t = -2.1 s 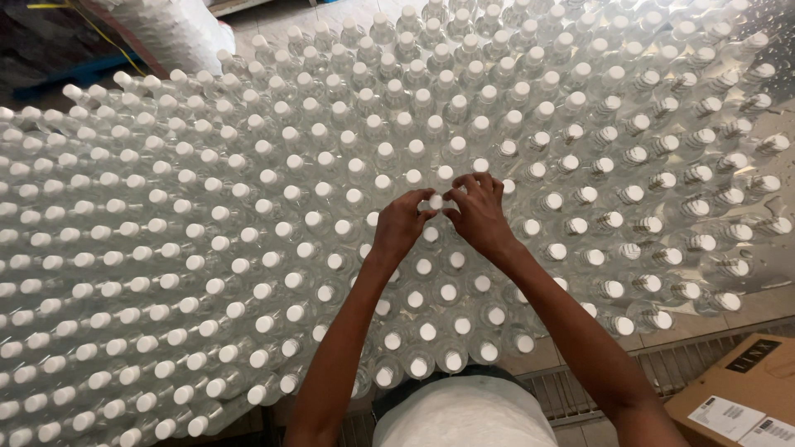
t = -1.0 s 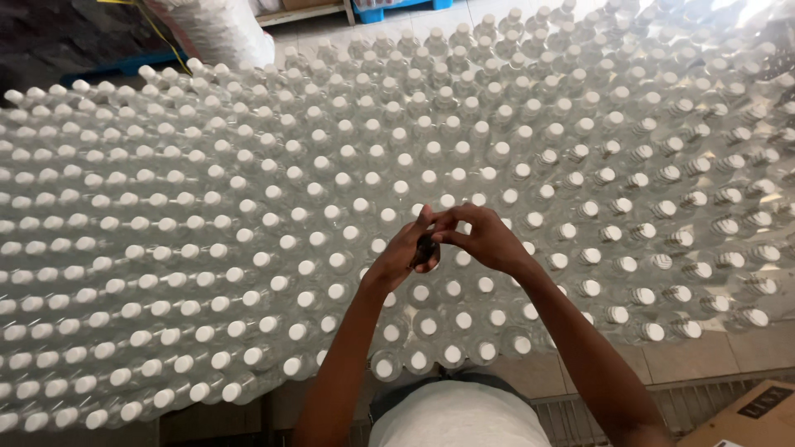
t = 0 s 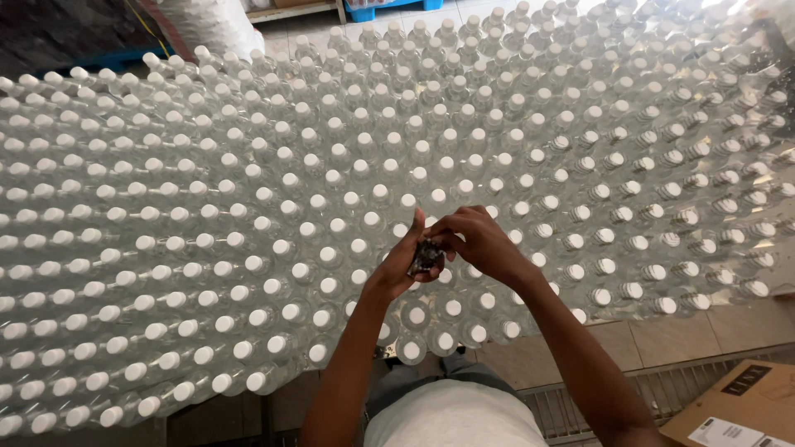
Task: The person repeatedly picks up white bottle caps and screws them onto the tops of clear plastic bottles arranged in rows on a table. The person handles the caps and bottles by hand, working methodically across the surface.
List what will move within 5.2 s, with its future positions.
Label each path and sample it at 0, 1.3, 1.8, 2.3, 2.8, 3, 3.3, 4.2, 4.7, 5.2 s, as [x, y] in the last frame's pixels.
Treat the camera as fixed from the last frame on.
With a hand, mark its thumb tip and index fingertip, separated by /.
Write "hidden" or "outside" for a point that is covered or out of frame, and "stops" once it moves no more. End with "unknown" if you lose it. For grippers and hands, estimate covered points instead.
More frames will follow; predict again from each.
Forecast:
bunch of clear plastic cap seals: [426, 256] [447, 224] [456, 220] [455, 202] hidden hidden hidden [449, 201] [413, 229] [409, 241]
clear plastic cap seal: [431, 240] [478, 213] [489, 211] [483, 195] [471, 186] [470, 185] [471, 186] hidden hidden hidden
left hand: [416, 208]/[448, 237] [478, 222]/[477, 215] [489, 213]/[479, 220] [488, 208]/[478, 195] [470, 195]/[460, 188] [468, 194]/[460, 183] [471, 193]/[461, 183] [453, 158]/[474, 180] [418, 186]/[440, 211] [421, 201]/[434, 216]
right hand: [439, 241]/[436, 239] [476, 212]/[475, 204] [491, 205]/[489, 193] [490, 194]/[489, 185] [476, 191]/[480, 185] [479, 191]/[481, 186] [479, 191]/[481, 182] [461, 199]/[463, 187] [445, 207]/[442, 201] [434, 209]/[430, 201]

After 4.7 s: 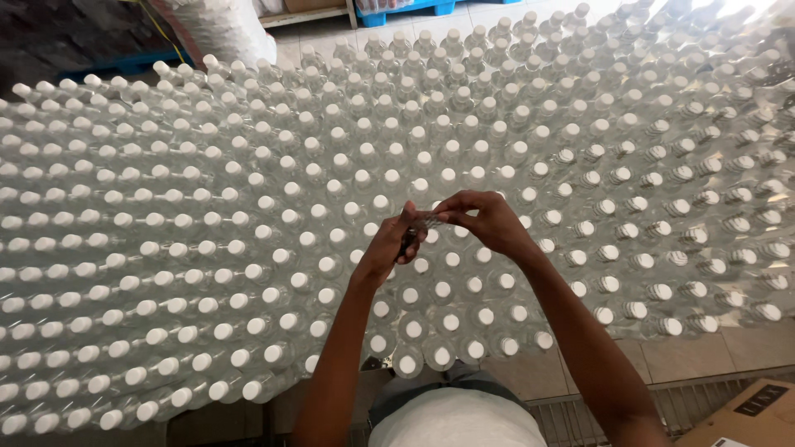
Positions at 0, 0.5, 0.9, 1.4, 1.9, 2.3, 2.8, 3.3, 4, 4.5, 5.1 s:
bunch of clear plastic cap seals: [407, 241] [404, 254] [403, 257] [402, 234] [412, 228] [419, 224] [415, 215] hidden hidden [398, 243] [355, 258]
clear plastic cap seal: [427, 219] [423, 228] [426, 233] [436, 227] [444, 225] [448, 221] [440, 203] [439, 205] [439, 205] hidden hidden
clear plastic cap seal: hidden hidden hidden hidden hidden hidden hidden hidden hidden [407, 227] [386, 249]
left hand: [413, 199]/[436, 224] [415, 213]/[429, 229] [411, 221]/[426, 223] [432, 225]/[431, 233] [444, 223]/[433, 231] [450, 223]/[438, 224] [437, 211]/[436, 205] [433, 213]/[431, 203] [438, 207]/[429, 201] [402, 207]/[415, 207] [378, 253]/[383, 247]
right hand: [440, 220]/[437, 213] [429, 221]/[426, 213] [433, 227]/[434, 202] [437, 220]/[435, 204] [444, 226]/[440, 208] [447, 225]/[444, 207] [448, 209]/[444, 194] [445, 211]/[442, 200] [449, 215]/[437, 190] [409, 230]/[411, 222] [383, 251]/[381, 244]

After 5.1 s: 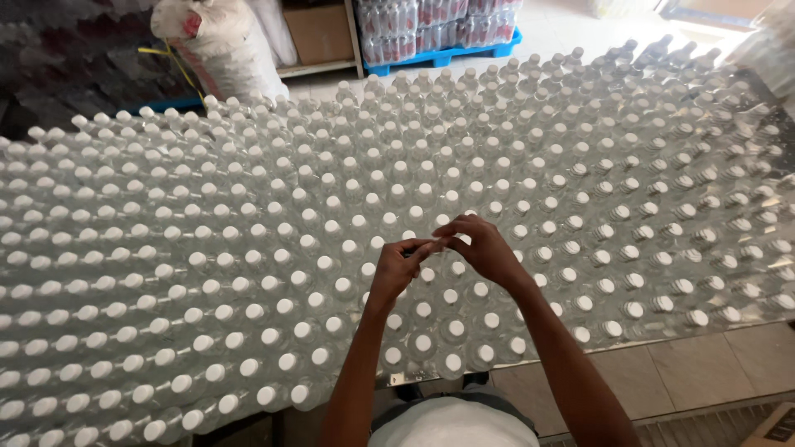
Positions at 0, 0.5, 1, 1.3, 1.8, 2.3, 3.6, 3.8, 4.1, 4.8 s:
bunch of clear plastic cap seals: [409, 252] [408, 260] hidden hidden hidden hidden hidden hidden hidden [415, 304]
clear plastic cap seal: [440, 241] [438, 261] [441, 224] [440, 221] [441, 221] [442, 220] [441, 223] [442, 222] [442, 222] hidden
left hand: [431, 246]/[433, 242] [441, 262]/[428, 259] [442, 226]/[438, 218] [442, 223]/[439, 215] [442, 226]/[437, 216] [443, 225]/[439, 215] [439, 222]/[435, 223] [438, 223]/[437, 221] [433, 227]/[433, 218] [420, 260]/[440, 268]
right hand: [439, 241]/[436, 236] [435, 274]/[434, 252] [447, 225]/[447, 217] [449, 223]/[448, 215] [450, 224]/[450, 216] [449, 223]/[450, 214] [447, 229]/[448, 218] [449, 229]/[448, 217] [491, 209]/[487, 192] [422, 295]/[421, 287]

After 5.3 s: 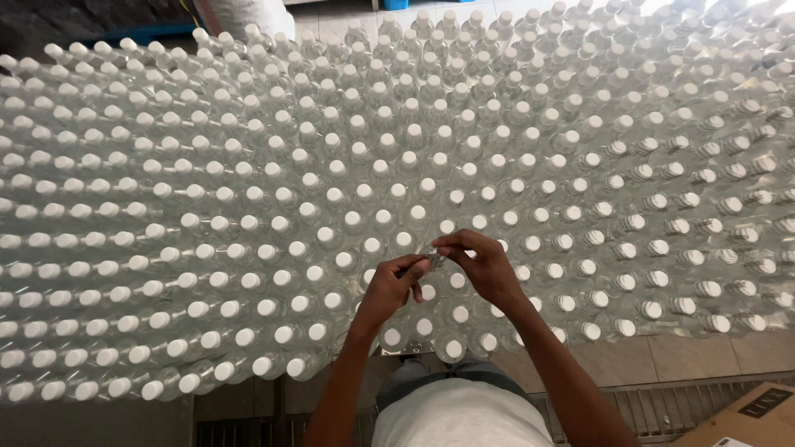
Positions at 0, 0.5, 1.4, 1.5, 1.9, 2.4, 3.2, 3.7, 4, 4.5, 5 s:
bunch of clear plastic cap seals: [405, 272] [393, 270] [389, 270] [389, 271] [396, 272] [394, 236] hidden hidden hidden hidden hidden
clear plastic cap seal: [434, 257] [432, 255] [425, 253] [426, 255] [422, 266] [418, 228] [413, 214] [414, 211] [415, 212] [417, 216] hidden
left hand: [426, 264]/[432, 260] [420, 261]/[407, 272] [420, 255]/[415, 265] [421, 256]/[413, 267] [431, 267]/[413, 270] [419, 233]/[413, 222] [416, 223]/[412, 208] [417, 218]/[412, 202] [418, 218]/[408, 209] [417, 226]/[406, 217] [434, 212]/[433, 190]
right hand: [440, 251]/[435, 243] [440, 246]/[436, 236] [427, 254]/[426, 246] [433, 251]/[427, 247] [428, 274]/[426, 258] [428, 230]/[427, 221] [423, 220]/[422, 212] [418, 221]/[422, 211] [419, 222]/[421, 210] [429, 225]/[426, 217] [465, 205]/[459, 183]

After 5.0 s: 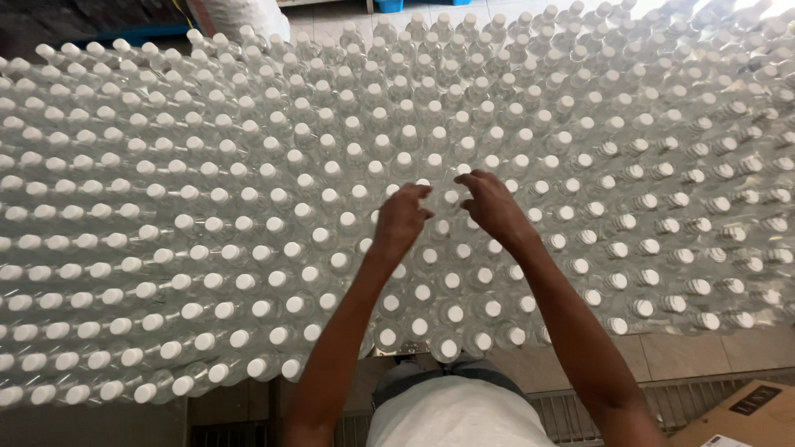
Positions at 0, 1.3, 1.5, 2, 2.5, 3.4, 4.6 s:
left hand: [431, 213]/[430, 191] [436, 233]/[437, 212] [439, 233]/[438, 215] [443, 229]/[443, 225] [421, 263]/[429, 241] [425, 262]/[426, 247] [387, 310]/[389, 289]
right hand: [462, 205]/[456, 184] [447, 234]/[441, 216] [446, 235]/[441, 217] [448, 236]/[439, 216] [437, 270]/[434, 249] [437, 263]/[433, 246] [397, 311]/[395, 299]

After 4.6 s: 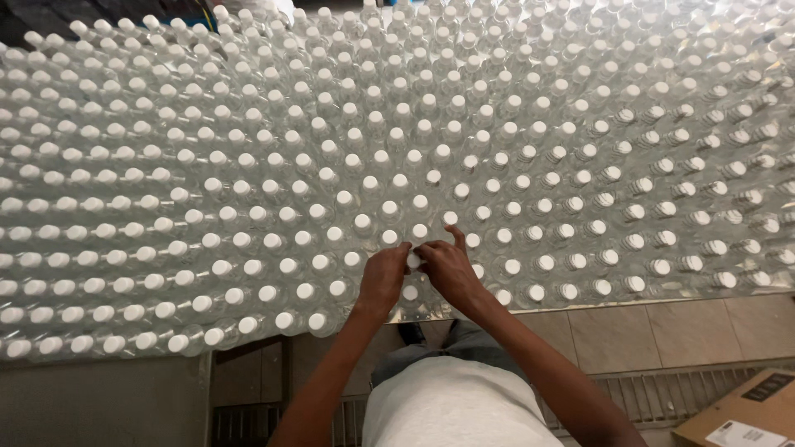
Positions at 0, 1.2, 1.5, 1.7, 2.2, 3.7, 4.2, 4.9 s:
left hand: [409, 265]/[412, 245] [442, 258]/[442, 249] [438, 267]/[439, 243] [457, 266]/[454, 245] [469, 252]/[474, 227] [488, 218]/[487, 205] [488, 229]/[486, 199] [499, 277]/[492, 261]
right hand: [418, 269]/[416, 256] [449, 266]/[442, 240] [482, 261]/[474, 239] [490, 253]/[485, 233] [480, 251]/[480, 236] [488, 224]/[486, 203] [514, 228]/[513, 207] [510, 275]/[513, 241]

